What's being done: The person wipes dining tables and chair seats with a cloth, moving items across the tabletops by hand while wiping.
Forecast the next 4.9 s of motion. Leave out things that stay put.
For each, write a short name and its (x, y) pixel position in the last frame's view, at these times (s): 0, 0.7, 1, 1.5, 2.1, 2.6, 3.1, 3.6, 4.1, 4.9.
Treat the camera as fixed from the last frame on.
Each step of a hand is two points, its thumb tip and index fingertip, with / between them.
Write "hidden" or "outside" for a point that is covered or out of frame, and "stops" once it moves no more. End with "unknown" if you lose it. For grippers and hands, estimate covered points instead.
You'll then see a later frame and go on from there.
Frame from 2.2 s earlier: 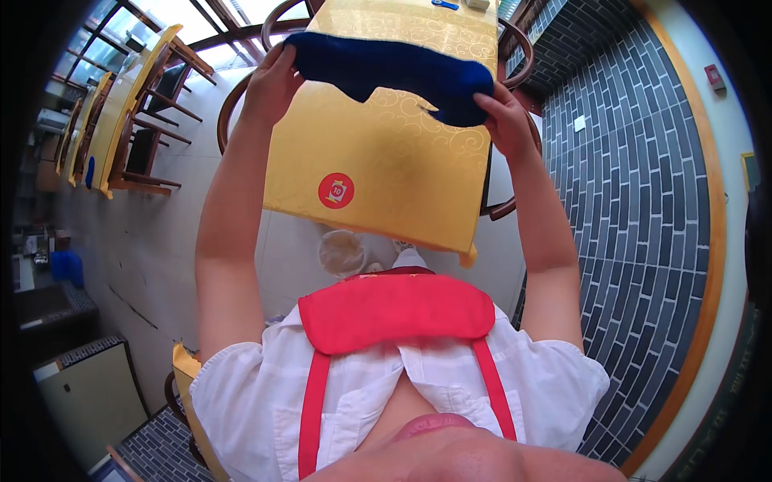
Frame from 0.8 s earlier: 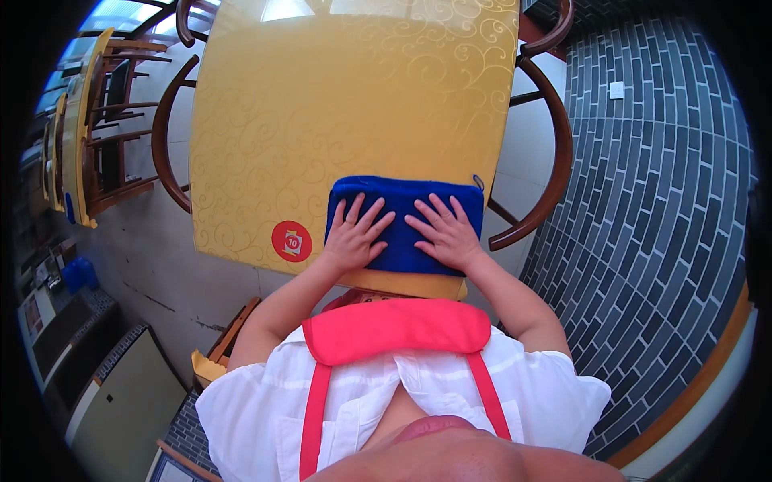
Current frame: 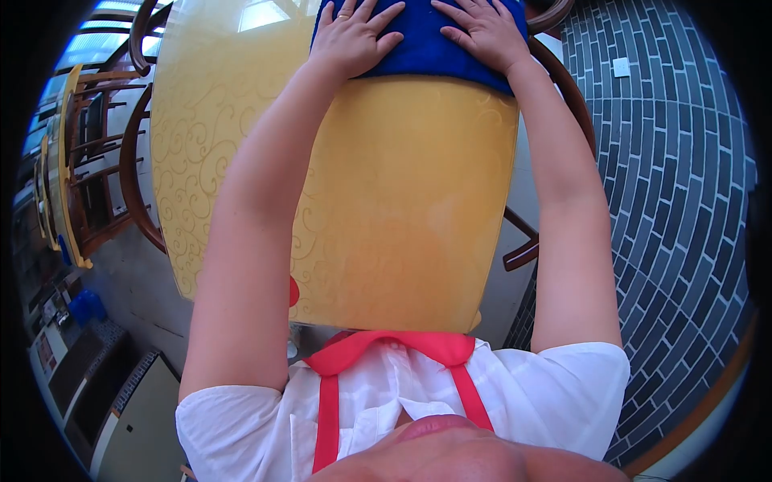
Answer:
blue cleaning cloth: (420, 36) (361, 288) (329, 298) (275, 139) (233, 28) (185, 148) (204, 255) (312, 292) (286, 103) (269, 291)
left hand: (398, 33)/(397, 1) (345, 304)/(347, 276) (311, 319)/(310, 294) (258, 160)/(252, 123) (209, 50)/(207, 25) (173, 173)/(164, 150) (198, 271)/(181, 252) (305, 312)/(292, 285) (272, 128)/(263, 96) (270, 300)/(247, 279)
right hand: (444, 32)/(439, 3) (382, 303)/(378, 276) (346, 317)/(334, 290) (291, 149)/(280, 112) (238, 23)/(235, 4) (184, 153)/(174, 129) (209, 268)/(192, 244) (334, 311)/(315, 288) (292, 107)/(281, 76) (278, 310)/(260, 287)

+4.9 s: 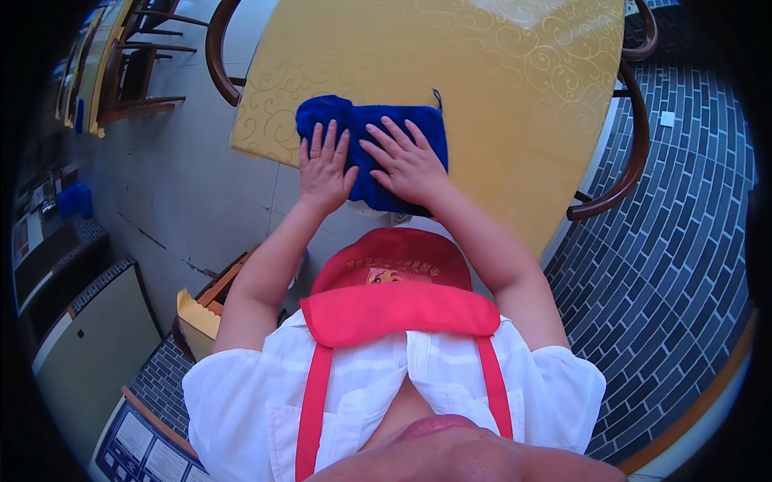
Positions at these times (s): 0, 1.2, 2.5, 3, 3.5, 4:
blue cleaning cloth: (368, 151) (548, 115) (563, 33) (561, 29) (568, 10) outside
left hand: (356, 168)/(346, 131) (535, 122)/(531, 87) (551, 44)/(537, 15) (544, 38)/(525, 15) (560, 27)/(541, 2) outside
right hand: (373, 172)/(365, 140) (556, 125)/(550, 101) (574, 40)/(557, 19) (582, 41)/(566, 26) (593, 23)/(573, 5) outside

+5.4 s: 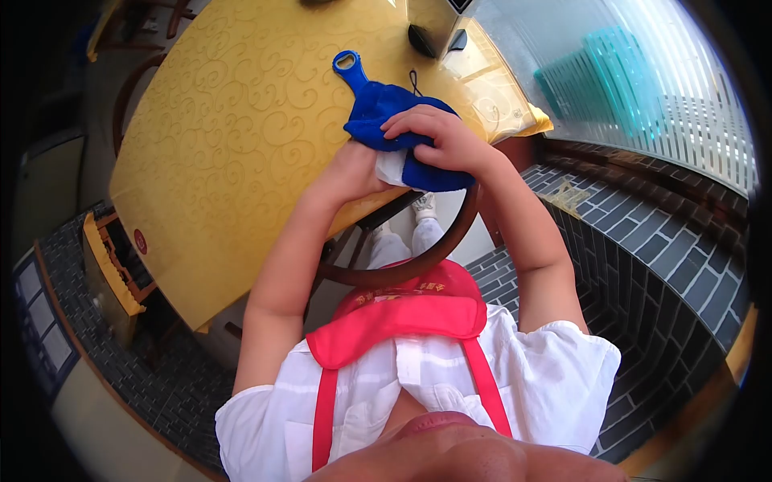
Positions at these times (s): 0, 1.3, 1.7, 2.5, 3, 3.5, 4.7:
blue cleaning cloth: (404, 133) (445, 128) (496, 104) (496, 105) (471, 119) (305, 121) (429, 47)
white tissue pack: (391, 166) (190, 219) stops
blue bottle opener: (352, 71) (352, 71) (350, 70) (209, 182) stops
triangular menu stand: (439, 24) (439, 24) (439, 24) (439, 24) outside (190, 124) (213, 219)
left hand: (410, 178)/(409, 125) (202, 223)/(164, 235) (352, 97)/(373, 82) (240, 140)/(230, 103) (434, 15)/outside (181, 169)/(160, 159) (221, 249)/(203, 242)
right hand: (428, 144)/(403, 132) (424, 157)/(420, 122) (488, 78)/(505, 57) (482, 81)/(505, 60) (432, 134)/(441, 100) (272, 149)/(257, 126) (401, 59)/(395, 29)

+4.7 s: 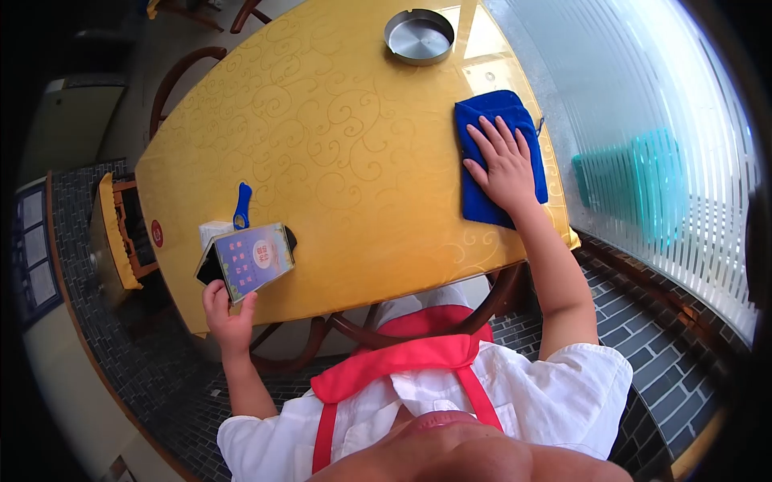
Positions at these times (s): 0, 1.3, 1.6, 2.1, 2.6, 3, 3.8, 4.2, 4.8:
blue cleaning cloth: (498, 157) (339, 141) (272, 85) outside (488, 63) (485, 202) (468, 43) (469, 70) (210, 122)
round metal ashtray: (419, 37) (315, 177) (344, 223) (363, 219) (363, 213) (353, 212) (354, 208) (348, 211) (341, 217)
left hand: (252, 296)/(235, 286) (321, 229)/(317, 218) (347, 264)/(344, 255) (361, 260)/(360, 250) (361, 253)/(360, 246) (360, 247)/(353, 244) (361, 248)/(354, 241) (364, 251)/(354, 245) (364, 254)/(354, 241)
right hand: (469, 160)/(472, 126) (325, 198)/(303, 181) (247, 108)/(237, 92) outside (472, 55)/(473, 28) (461, 213)/(460, 178) (445, 24)/(461, 5) (443, 49)/(460, 29) (197, 148)/(185, 133)

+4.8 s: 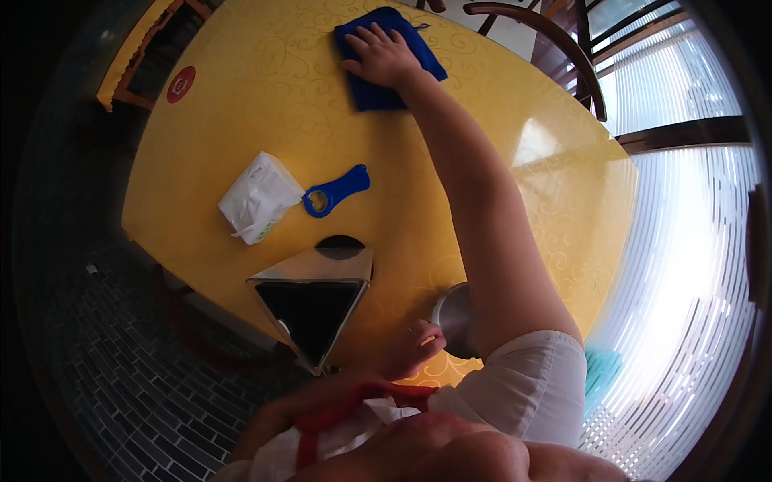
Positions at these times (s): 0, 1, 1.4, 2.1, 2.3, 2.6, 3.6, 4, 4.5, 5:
blue cleaning cloth: (386, 58) (519, 370) (609, 201) (567, 368) (532, 389) (439, 378) (533, 346) (441, 374) (518, 387) (474, 335)
triangular menu stand: (314, 301) (314, 301) (314, 301) (314, 301) (314, 301) (314, 301) (314, 301) (342, 279) (604, 343) (599, 341)
round metal ashtray: (456, 319) (467, 316) (459, 316) (466, 312) (516, 306) (596, 285) (598, 256) stops
left hand: (431, 352)/(444, 344) (436, 344)/(444, 342) (427, 341)/(440, 341) (436, 339)/(444, 340) (487, 335)/(496, 336) (576, 309)/(583, 308) (358, 387)/(344, 370) (337, 341)/(343, 306) (567, 407)/(616, 400) (596, 388)/(621, 384)
right hand: (344, 63)/(349, 32) (501, 384)/(504, 361) (598, 188)/(607, 167) (560, 361)/(581, 346) (511, 382)/(537, 367) (400, 383)/(414, 356) (519, 332)/(545, 315) (412, 388)/(423, 365) (500, 382)/(523, 368) (442, 362)/(455, 341)

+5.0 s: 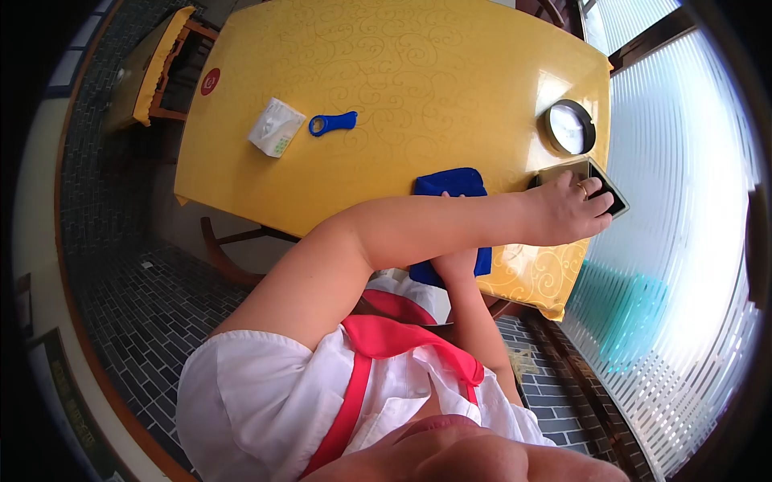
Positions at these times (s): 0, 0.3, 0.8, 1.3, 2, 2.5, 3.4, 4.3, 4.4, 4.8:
blue cleaning cloth: (450, 199) (472, 131) (374, 97) (469, 214) (393, 204) (308, 85) (414, 235) (414, 308) (409, 288) hidden
white tissue pack: (276, 128) (276, 128) (262, 124) (458, 116) (486, 138) stops
blue bottle opener: (333, 123) (333, 123) (333, 123) (333, 123) (318, 147) (224, 270) (303, 171) (408, 125) stops
wooden chair with curved back: (440, 325) (440, 325) (440, 325) (440, 325) (440, 325) (440, 325) (440, 325) (379, 335) (377, 338) (372, 333)
left hand: (581, 225)/(607, 214) (376, 132)/(373, 82) (270, 145)/(240, 114) (449, 152)/(444, 94) (296, 151)/(305, 137) (231, 270)/(225, 263) (294, 183)/(288, 160) (379, 333)/(382, 328) (370, 339)/(373, 334) (373, 340)/(371, 337)
right hand: (426, 230)/(433, 205) (449, 118)/(464, 97) (344, 101)/(345, 78) (447, 217)/(454, 190) (373, 213)/(373, 184) (285, 83)/(294, 62) (400, 251)/(400, 224) (407, 301)/(413, 290) (400, 292)/(398, 280) (389, 267)/(377, 260)

